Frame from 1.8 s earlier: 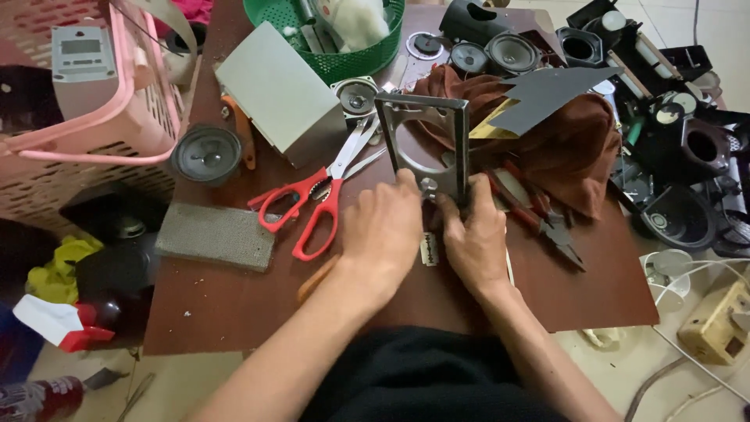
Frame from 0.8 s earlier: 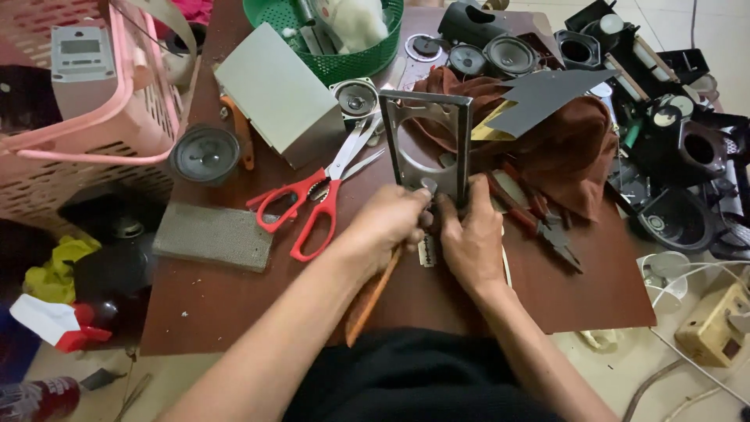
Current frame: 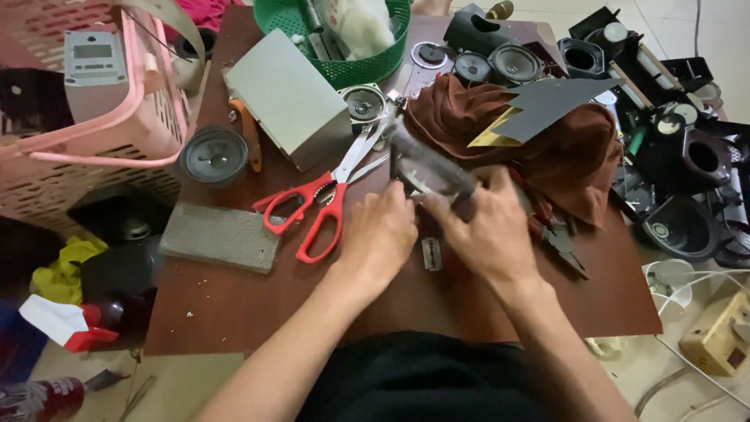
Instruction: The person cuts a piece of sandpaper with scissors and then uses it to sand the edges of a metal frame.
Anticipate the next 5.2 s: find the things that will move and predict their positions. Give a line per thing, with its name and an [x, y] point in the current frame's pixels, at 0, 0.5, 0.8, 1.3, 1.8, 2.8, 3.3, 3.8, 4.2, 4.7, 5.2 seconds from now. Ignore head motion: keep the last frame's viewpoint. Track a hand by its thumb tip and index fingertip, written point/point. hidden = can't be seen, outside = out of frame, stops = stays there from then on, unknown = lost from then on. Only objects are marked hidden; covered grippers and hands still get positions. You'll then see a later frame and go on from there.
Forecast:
metal frame with round cutout: [431, 171] [460, 157] [454, 170] [456, 176] [453, 177] [454, 177] [456, 180] [454, 179] [441, 187] stops
knife with wooden handle: hidden hidden [314, 257] [320, 255] [326, 253] [362, 259] [379, 262] [319, 237] [358, 257] [370, 249] [373, 250]
left hand: [408, 207]/[397, 209] [405, 187]/[393, 189] [393, 187]/[387, 188] [403, 189]/[392, 193] [390, 195]/[389, 179] [415, 185]/[404, 191] [408, 185]/[406, 196] [388, 185]/[385, 175] [395, 183]/[400, 192] [395, 172]/[406, 186] [393, 173]/[403, 186]
right hand: [425, 201]/[447, 198] [437, 188]/[438, 185] [441, 198]/[440, 193] [442, 202]/[442, 198] [439, 202]/[439, 200] [442, 201]/[442, 199] [429, 198]/[452, 197] [470, 201]/[484, 181] [451, 216]/[459, 208] stops

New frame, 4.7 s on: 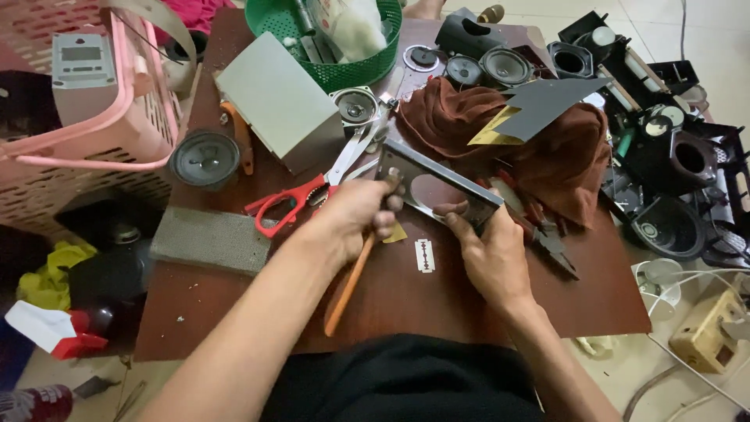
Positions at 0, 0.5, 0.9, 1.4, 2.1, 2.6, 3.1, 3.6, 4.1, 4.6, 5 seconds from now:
metal frame with round cutout: [437, 191] [435, 189] [434, 190] [435, 192] [423, 187] [421, 161] [413, 165] [429, 206] [429, 224] [428, 220] [420, 233]
knife with wooden handle: [366, 252] [369, 252] [367, 251] [362, 255] [318, 234] [367, 235] [364, 239] [344, 240] [325, 240] stops
small piece of sandpaper: [395, 233] [395, 233] [395, 233] [395, 233] [395, 233] [395, 233] [395, 233] [395, 233] [395, 233] [414, 229] [427, 226]
left hand: [390, 175]/[401, 189] [388, 176]/[398, 189] [389, 177]/[396, 185] [394, 179]/[400, 190] [378, 176]/[376, 171] [399, 147]/[405, 165] [385, 155]/[390, 166] [359, 198]/[358, 189] [376, 236]/[380, 213] [381, 209]/[383, 202] [409, 207]/[409, 203]
right hand: [448, 218]/[456, 213] [444, 217]/[453, 211] [446, 221]/[454, 213] [446, 223]/[454, 217] [440, 197]/[440, 186] [447, 192]/[450, 191] [436, 193]/[438, 191] [462, 205]/[471, 207] [455, 238]/[483, 248] [447, 216]/[467, 184] [430, 233]/[450, 206]

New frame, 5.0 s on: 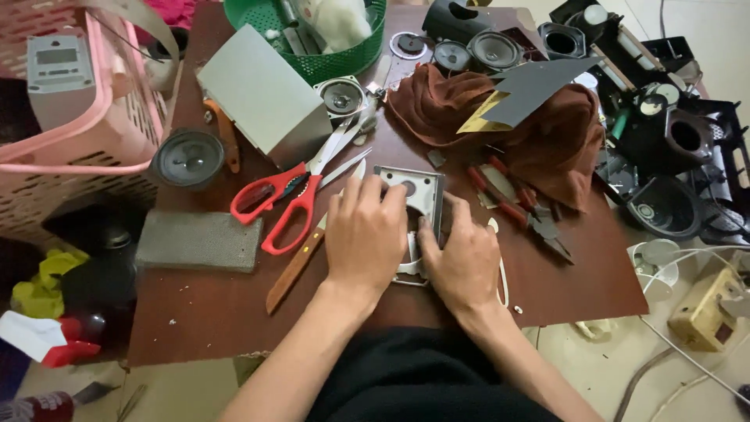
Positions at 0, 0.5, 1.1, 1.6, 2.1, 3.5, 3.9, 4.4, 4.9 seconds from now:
left hand: [400, 200]/[400, 195] [398, 194]/[399, 196] [404, 209]/[408, 198] [402, 212]/[408, 201] [405, 214]/[406, 211] [398, 188]/[405, 190] [391, 179]/[395, 185] [413, 184]/[412, 191] [425, 181]/[424, 182]

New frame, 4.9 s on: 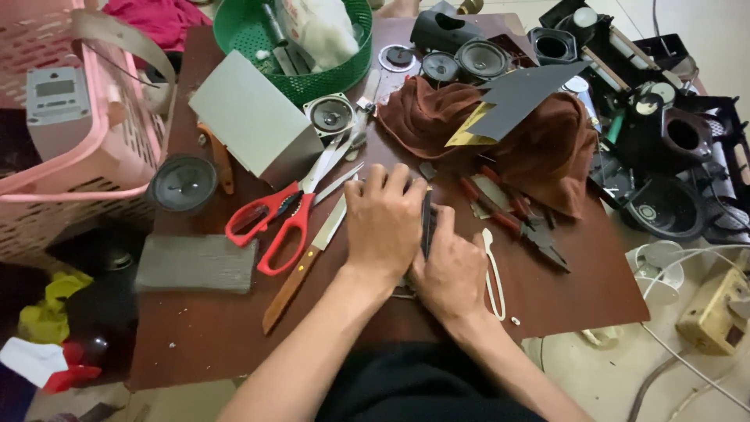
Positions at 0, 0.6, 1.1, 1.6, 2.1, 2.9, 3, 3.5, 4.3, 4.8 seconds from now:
metal frame with round cutout: [422, 234] [416, 236] [413, 236] [413, 240] [414, 228] [413, 230] [413, 230] [413, 226] [411, 219] [410, 217]
small piece of sandpaper: hidden [355, 221] [371, 203] [365, 211] [376, 236] [367, 232] [366, 234] [362, 257] [358, 238] [360, 233]
left hand: [420, 193]/[419, 193] [367, 205]/[377, 197] [373, 211]/[378, 208] [355, 219]/[370, 200] [374, 232]/[375, 224] [379, 232]/[377, 230] [379, 234]/[377, 232] [375, 256]/[372, 254] [367, 241]/[366, 234] [367, 231]/[367, 229]
right hand: [417, 237]/[431, 210] [429, 227]/[420, 181] [380, 241]/[406, 191] [372, 255]/[402, 193] [373, 272]/[411, 177] [389, 269]/[406, 182] [389, 272]/[403, 184] [383, 267]/[407, 181] [373, 253]/[409, 177] [377, 248]/[408, 172]

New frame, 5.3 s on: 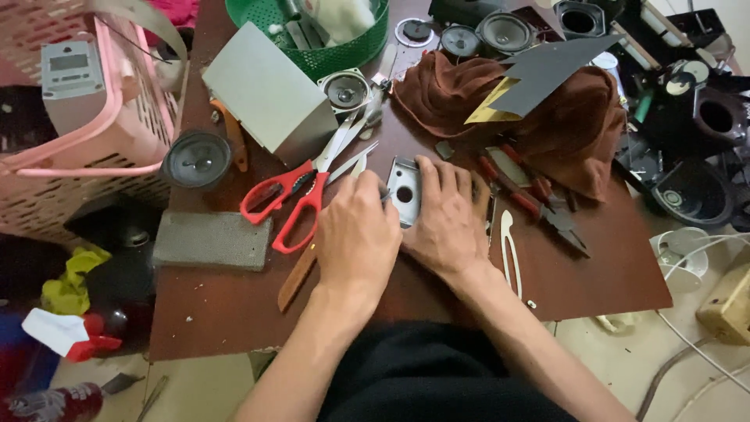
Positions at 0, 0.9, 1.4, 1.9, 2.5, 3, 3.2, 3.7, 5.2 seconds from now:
metal frame with round cutout: [422, 199] [450, 200] [452, 198] [430, 204] [418, 216] [418, 214] [418, 215] [419, 216] [424, 190]
small piece of sandpaper: [384, 196] [369, 203] [376, 192] [381, 200] [375, 173] [373, 172] [375, 170] [371, 179] [361, 202]
left hand: [384, 205]/[379, 198] [380, 202]/[379, 205] [384, 195]/[382, 194] [389, 200]/[384, 197] [385, 171]/[382, 172] [384, 173]/[381, 173] [384, 168]/[381, 170] [383, 178]/[380, 178] [374, 199]/[373, 198]
right hand: [399, 229]/[421, 157] [402, 230]/[438, 147] [406, 224]/[440, 149] [391, 243]/[430, 162] [383, 258]/[410, 171] [385, 254]/[408, 173] [384, 261]/[405, 169] [385, 257]/[407, 177] [392, 229]/[425, 138]

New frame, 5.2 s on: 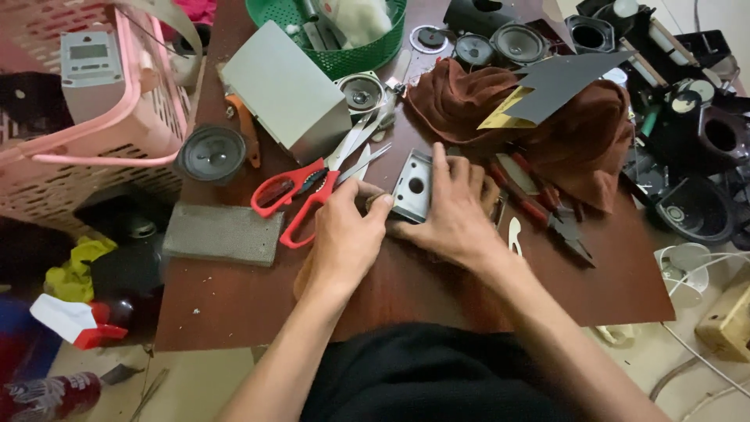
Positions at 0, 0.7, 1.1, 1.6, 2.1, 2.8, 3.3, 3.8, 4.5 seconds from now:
metal frame with round cutout: [432, 193] [429, 214] [425, 220] [424, 230] [423, 232] [421, 233] [422, 232] [422, 225] [473, 195]
small piece of sandpaper: [371, 203] [373, 192] [370, 187] [379, 202] [379, 198] [380, 204] [385, 196] [380, 193] [390, 191]
left hand: [385, 200]/[383, 199] [387, 188]/[382, 193] [384, 183]/[379, 188] [392, 197]/[388, 201] [390, 196]/[386, 200] [392, 202]/[386, 205] [398, 195]/[389, 200] [393, 195]/[385, 195] [375, 198]/[382, 172]
right hand: [399, 231]/[436, 142] [391, 218]/[458, 174] [389, 220]/[468, 154] [386, 224]/[441, 162] [387, 216]/[437, 173] [388, 225]/[436, 174] [391, 220]/[437, 172] [413, 213]/[483, 172] [524, 161]/[513, 172]

